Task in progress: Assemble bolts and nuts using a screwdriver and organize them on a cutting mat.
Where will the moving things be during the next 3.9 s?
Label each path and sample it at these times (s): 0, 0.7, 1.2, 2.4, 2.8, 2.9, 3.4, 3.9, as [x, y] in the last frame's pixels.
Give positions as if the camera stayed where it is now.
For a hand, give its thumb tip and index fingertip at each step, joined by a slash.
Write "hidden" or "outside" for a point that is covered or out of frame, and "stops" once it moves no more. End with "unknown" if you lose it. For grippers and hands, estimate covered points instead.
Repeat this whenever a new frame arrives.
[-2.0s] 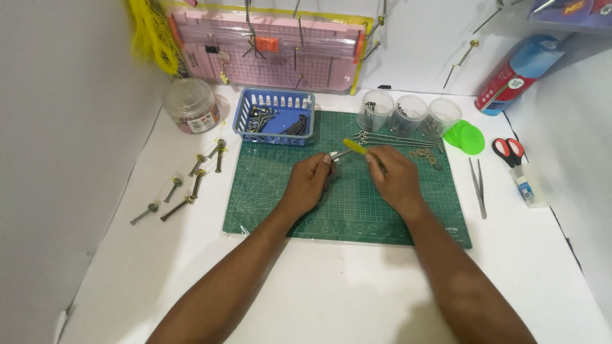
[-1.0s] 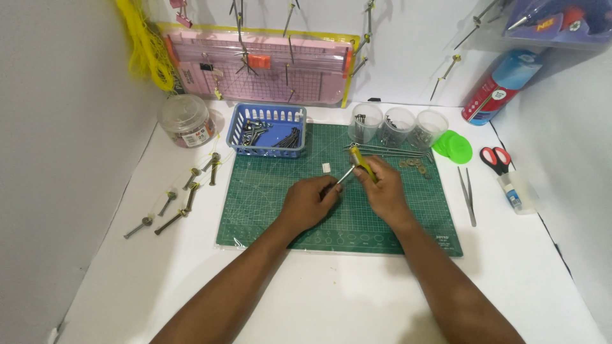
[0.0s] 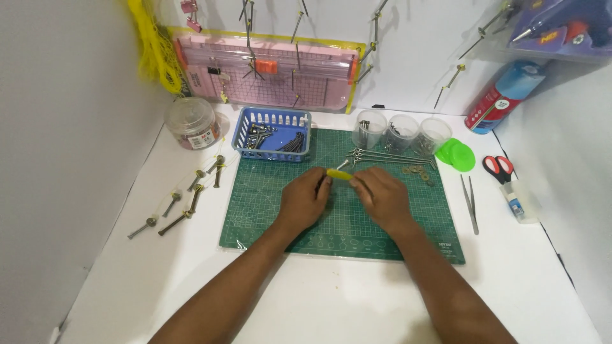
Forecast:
yellow-handled wire brush: [351, 178] [350, 176] [361, 168] [365, 171] [361, 170] [349, 177] [364, 167] [346, 179]
left hand: [328, 180]/[326, 179] [330, 180]/[328, 178] [327, 176]/[324, 185] [319, 170]/[323, 189] stops
right hand: [353, 183]/[355, 176] [353, 180]/[357, 174] [362, 172]/[365, 168] [368, 176]/[368, 173] [361, 176]/[364, 172] [351, 180]/[354, 177] [366, 172]/[367, 169] [349, 182]/[351, 178]

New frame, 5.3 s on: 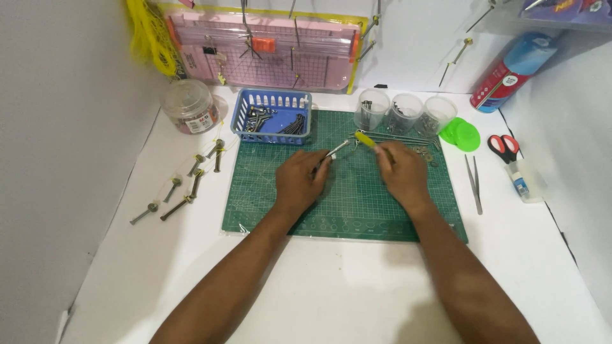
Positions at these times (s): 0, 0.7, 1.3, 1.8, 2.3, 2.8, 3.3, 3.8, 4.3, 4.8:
yellow-handled wire brush: [376, 147] [380, 161] [392, 169] stops
long silver bolt: [335, 150] [339, 153] [357, 156] [424, 109] [382, 103] [373, 108] [370, 110] [369, 112] [373, 112] [363, 113]
left hand: [328, 161]/[327, 152] [329, 160]/[330, 152] [345, 166]/[346, 155] [356, 123]/[367, 102] [352, 131]/[362, 100] [351, 134]/[361, 103] [352, 135]/[362, 102] [353, 137]/[362, 102] [351, 137]/[361, 102] [343, 136]/[351, 102]
right hand: [377, 152]/[377, 150] [379, 162]/[379, 149] [366, 159]/[366, 147] [413, 108]/[417, 94] [383, 100]/[387, 95] [378, 105]/[382, 102] [377, 113]/[379, 106] [375, 116]/[379, 107] [383, 110]/[379, 107] [378, 107]/[373, 103]

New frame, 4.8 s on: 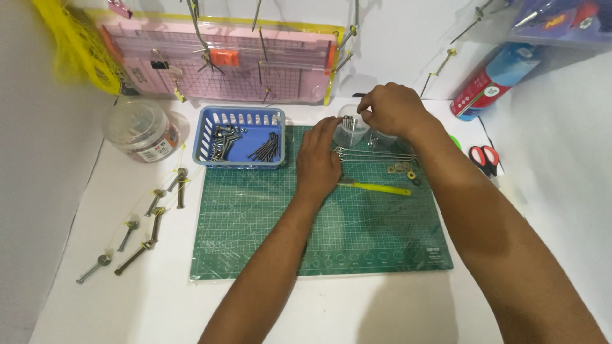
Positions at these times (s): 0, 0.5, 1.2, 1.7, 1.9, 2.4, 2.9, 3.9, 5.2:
long steel bolt: hidden hidden hidden hidden [224, 148] [231, 145] [248, 115] [304, 142] [309, 138]
left hand: [331, 154]/[339, 117] [238, 159]/[242, 131] [192, 190]/[184, 160] [194, 181]/[190, 153] [198, 182]/[193, 152] [200, 181]/[196, 152] [202, 182]/[198, 154] [235, 188]/[228, 161] [264, 117]/[265, 118]
right hand: [368, 118]/[361, 113] [331, 141]/[327, 136] [231, 158]/[226, 148] [232, 150]/[217, 141] [233, 152]/[224, 147] [238, 146]/[231, 140] [247, 127]/[244, 118] [307, 148]/[303, 138] [306, 141]/[309, 133]

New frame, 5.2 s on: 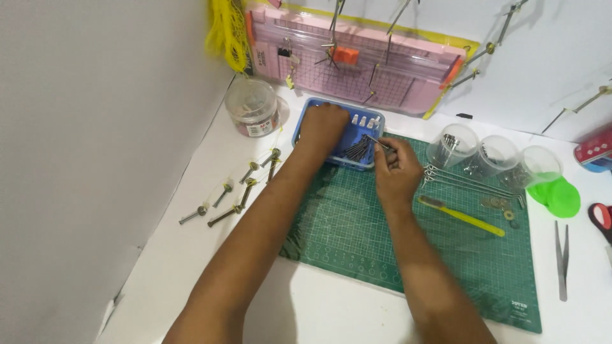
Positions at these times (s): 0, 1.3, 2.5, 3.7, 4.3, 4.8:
long steel bolt: [380, 144] [420, 203] [409, 202] stops
small metal nut: hidden [396, 195] [396, 198] [399, 201] [401, 204] [404, 205]
left hand: [337, 119]/[337, 120] [394, 198]/[398, 190] [395, 201]/[398, 193] [396, 205]/[399, 196] [400, 210]/[403, 199] [404, 212]/[405, 200]
right hand: [376, 147]/[381, 140] [425, 209]/[429, 204] [416, 210]/[419, 202] stops

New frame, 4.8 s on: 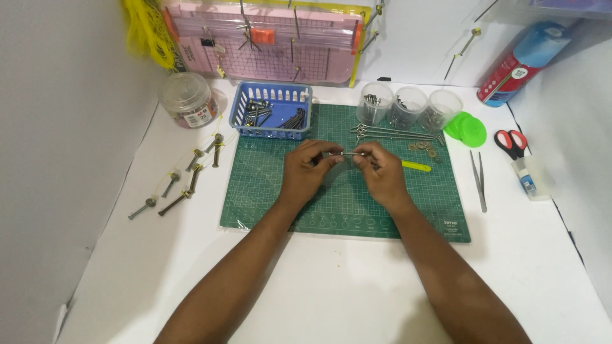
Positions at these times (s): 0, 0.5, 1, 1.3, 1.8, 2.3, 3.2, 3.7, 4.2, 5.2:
yellow-handled wire brush: [409, 164] [409, 164] [409, 164] [409, 164] [393, 164] [397, 143] [406, 147] [394, 152] [396, 129] [373, 144]
long steel bolt: [349, 154] [348, 153] [347, 155] [337, 147] [327, 145] [339, 160] [346, 152] [350, 155] [351, 149] [345, 149]
small metal nut: [341, 154] [341, 153] [339, 154] [348, 150] [333, 140] hidden hidden hidden hidden hidden
left hand: [343, 160]/[341, 149] [341, 159]/[339, 148] [343, 161]/[343, 148] [335, 152]/[336, 140] [332, 150]/[332, 140] [345, 166]/[344, 138] [341, 159]/[343, 151] [344, 162]/[344, 154] [343, 156]/[346, 156] [344, 157]/[343, 152]
right hand: [354, 159]/[354, 153] [354, 158]/[354, 154] [355, 157]/[353, 154] [371, 149]/[371, 137] [380, 165]/[384, 159] [382, 147]/[382, 145] [374, 151]/[373, 139] [359, 159]/[361, 151] [391, 136]/[391, 128] [372, 152]/[374, 140]

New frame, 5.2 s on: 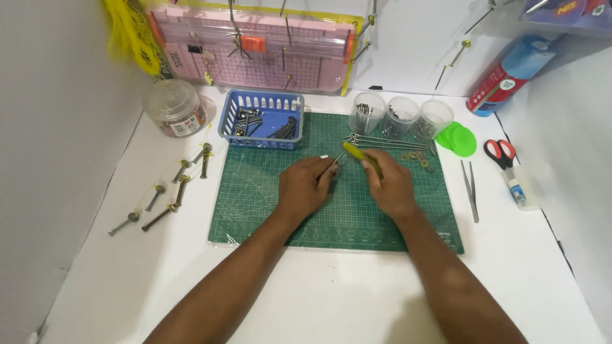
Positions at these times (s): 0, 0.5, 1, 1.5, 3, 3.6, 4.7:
yellow-handled wire brush: [365, 159] [362, 164] [359, 163] [393, 154] [393, 155] [372, 163] [379, 166]
long steel bolt: [337, 160] [333, 160] [332, 161] [344, 156] [341, 157] [337, 160] [352, 171]
left hand: [335, 168]/[335, 162] [334, 166]/[334, 160] [332, 168]/[332, 158] [335, 168]/[334, 158] [331, 168]/[330, 160] [331, 169]/[330, 160] [345, 182]/[344, 172]
right hand: [364, 163]/[366, 150] [363, 168]/[360, 158] [363, 169]/[361, 157] [391, 158]/[389, 148] [389, 157]/[387, 147] [367, 167]/[364, 158] [366, 168]/[364, 165]

